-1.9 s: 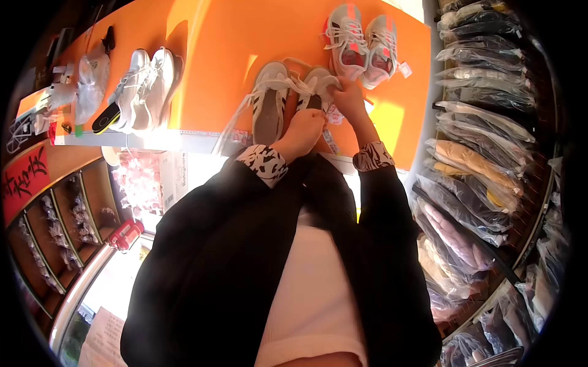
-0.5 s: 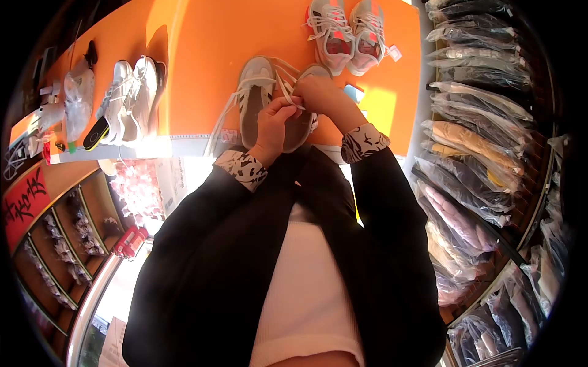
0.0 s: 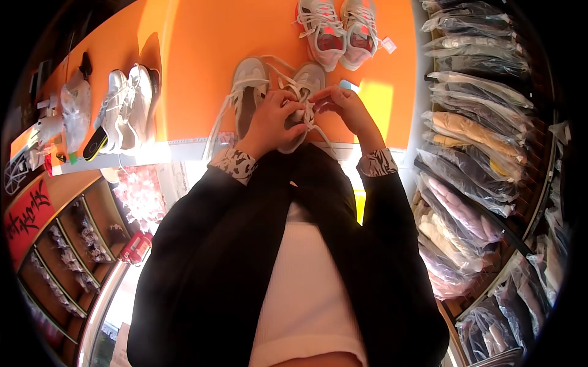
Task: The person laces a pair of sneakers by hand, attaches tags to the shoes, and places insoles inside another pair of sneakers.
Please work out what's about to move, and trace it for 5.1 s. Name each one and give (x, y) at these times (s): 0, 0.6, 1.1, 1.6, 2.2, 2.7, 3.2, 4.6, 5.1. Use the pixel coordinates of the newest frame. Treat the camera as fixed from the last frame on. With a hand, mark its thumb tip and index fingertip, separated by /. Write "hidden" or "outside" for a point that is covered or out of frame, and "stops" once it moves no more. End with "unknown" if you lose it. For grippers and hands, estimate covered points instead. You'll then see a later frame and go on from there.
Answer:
white shoelace: (307, 106) (310, 105) (306, 110) (304, 98) (306, 36) (302, 45) (314, 142) (342, 130) (497, 141)
left hand: (298, 123)/(301, 108) (298, 115)/(298, 111) (295, 123)/(299, 111) (283, 116)/(288, 102) (286, 114)/(285, 101) (287, 101)/(282, 102) (337, 233)/(321, 222) (291, 101)/(280, 108) (453, 240)/(373, 154)
right hand: (321, 98)/(314, 104) (312, 120)/(316, 119) (316, 119)/(317, 121) (312, 83)/(306, 89) (311, 20)/(310, 18) (309, 51)/(308, 44) (296, 96)/(298, 89) (400, 199)/(399, 196) (430, 280)/(460, 207)

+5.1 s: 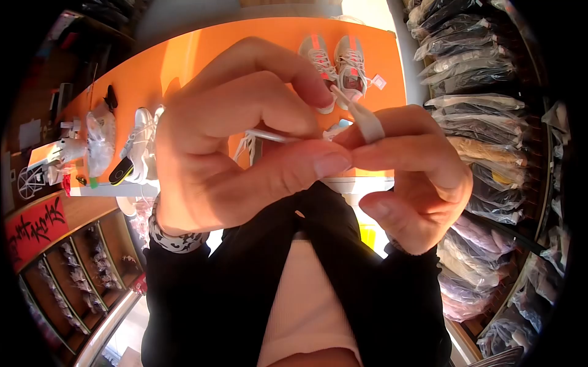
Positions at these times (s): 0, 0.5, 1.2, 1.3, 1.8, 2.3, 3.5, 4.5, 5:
gray sneaker with black stripes: (304, 146) (304, 146) (304, 148) (304, 148) (298, 160) (298, 160) (302, 147) stops
white shoelace: (366, 121) (364, 116) (334, 193) (333, 212) (352, 183) (373, 161) (295, 133) (307, 150) (369, 156)
left hand: (343, 164)/(304, 140) (346, 141)/(324, 110) (301, 134)/(297, 128) (300, 138)/(296, 133) (340, 138)/(344, 145) (356, 138)/(367, 146) (288, 134)/(282, 131) (289, 136)/(283, 119) (292, 143)/(295, 131)
right hand: (369, 215)/(362, 160) (351, 145)/(377, 99) (351, 268)/(354, 259) (360, 289)/(356, 290) (392, 260)/(391, 256) (408, 189)/(407, 179) (299, 143)/(301, 137) (325, 179)/(326, 175) (442, 197)/(433, 194)

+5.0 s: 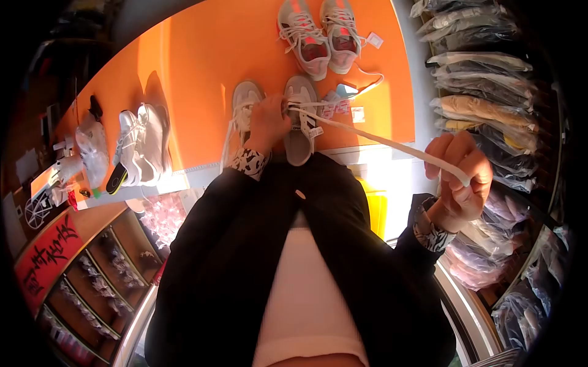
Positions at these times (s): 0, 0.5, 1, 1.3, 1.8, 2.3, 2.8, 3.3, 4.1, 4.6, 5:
gray sneaker with black stripes: (300, 119) (302, 119) (302, 118) (302, 120) (299, 119) (299, 120) (298, 121) (298, 121) (290, 116) (286, 126) (293, 114)
white shoelace: (367, 136) (259, 64) (295, 102) (341, 100) (316, 100) (306, 105) (305, 106) (300, 108) (285, 104) (281, 98) (328, 100)
left hand: (284, 117)/(285, 104) (232, 66)/(242, 65) (299, 125)/(302, 115) (295, 132)/(295, 130) (298, 128)/(298, 123) (302, 112)/(299, 109) (304, 111)/(302, 108) (289, 107)/(292, 111) (270, 107)/(271, 104) (291, 85)/(293, 82) (296, 123)/(302, 124)
right hand: (463, 192)/(451, 182) (316, 75)/(312, 62) (319, 109)/(323, 109) (427, 91)/(417, 110) (364, 76)/(356, 75) (311, 104)/(314, 109) (309, 104)/(312, 109) (313, 115)/(317, 114) (301, 115)/(300, 110) (299, 94)/(291, 89) (460, 65)/(445, 54)

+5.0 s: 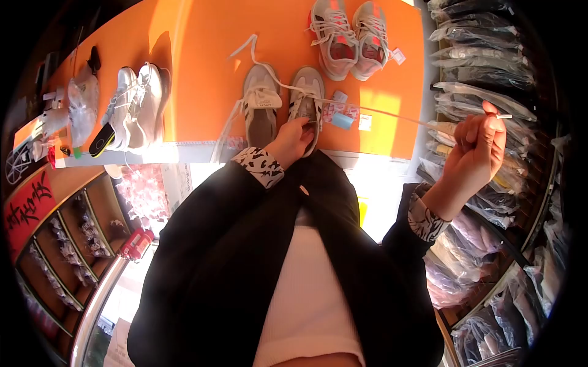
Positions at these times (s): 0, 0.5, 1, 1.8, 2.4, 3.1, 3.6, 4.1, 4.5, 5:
gray sneaker with black stripes: (306, 108) (305, 108) (305, 107) (310, 108) (326, 111) (305, 110) (305, 111) (306, 111) (306, 112) (312, 111)
white shoelace: (363, 108) (308, 103) (305, 101) (274, 115) (305, 94) (299, 96) (299, 92) (302, 93) (300, 96) (322, 162)
left hand: (307, 117)/(311, 119) (305, 111)/(304, 115) (309, 113)/(308, 118) (316, 121)/(314, 122) (196, 98)/(209, 88) (284, 82)/(289, 78) (294, 103)/(295, 102) (294, 103)/(295, 101) (295, 106)/(295, 99) (303, 113)/(308, 110)
right hand: (491, 117)/(481, 102) (321, 114)/(324, 112) (316, 111)/(317, 109) (197, 155)/(192, 146) (219, 136)/(221, 138) (302, 118)/(308, 113) (303, 111)/(306, 107) (300, 109)/(304, 104) (302, 115)/(302, 111) (348, 234)/(338, 218)

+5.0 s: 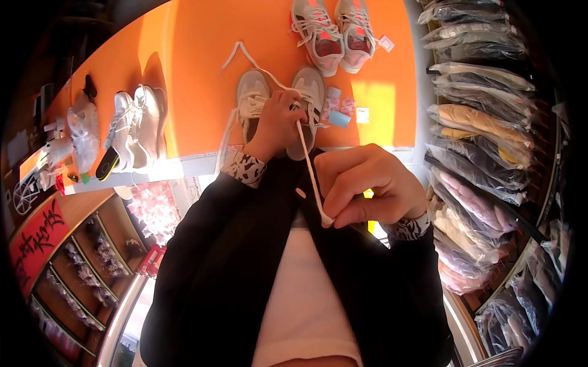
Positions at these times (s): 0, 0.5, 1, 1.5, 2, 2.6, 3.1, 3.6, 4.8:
gray sneaker with black stripes: (305, 111) (303, 114) (314, 97) (305, 108) (300, 108) (298, 109) (290, 85) (294, 111) (301, 114)
white shoelace: (308, 161) (268, 92) (247, 84) (222, 90) (296, 107) (293, 109) (265, 95) (351, 122) (313, 108)
left hand: (296, 114)/(301, 110) (195, 101)/(178, 105) (193, 44)/(205, 54) (83, 67)/(101, 53) (292, 106)/(291, 104) (290, 104)/(291, 102) (330, 95)/(323, 94) (435, 203)/(436, 199) (303, 114)/(295, 113)
right hand: (340, 230)/(332, 215) (298, 87)/(299, 81) (284, 140)/(282, 133) (302, 114)/(298, 119) (295, 119)/(295, 121) (288, 119)/(285, 123) (283, 120)/(280, 126) (290, 124)/(288, 130) (342, 86)/(348, 81)

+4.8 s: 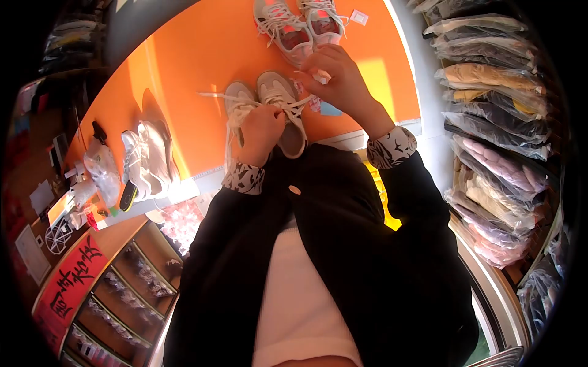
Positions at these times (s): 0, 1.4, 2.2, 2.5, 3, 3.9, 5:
white shoelace: (298, 103) (228, 103) (264, 110) (265, 107) (268, 104) (281, 154) (264, 77)
left hand: (285, 112)/(279, 113) (157, 127)/(164, 130) (252, 107)/(251, 102) (255, 115)/(257, 112) (260, 112)/(259, 109) (265, 115)/(261, 103) (259, 111)/(255, 107)
right hand: (304, 75)/(307, 68) (298, 110)/(304, 106) (276, 115)/(280, 111) (275, 117)/(279, 113) (276, 116)/(277, 110) (339, 216)/(336, 210) (282, 51)/(278, 51)

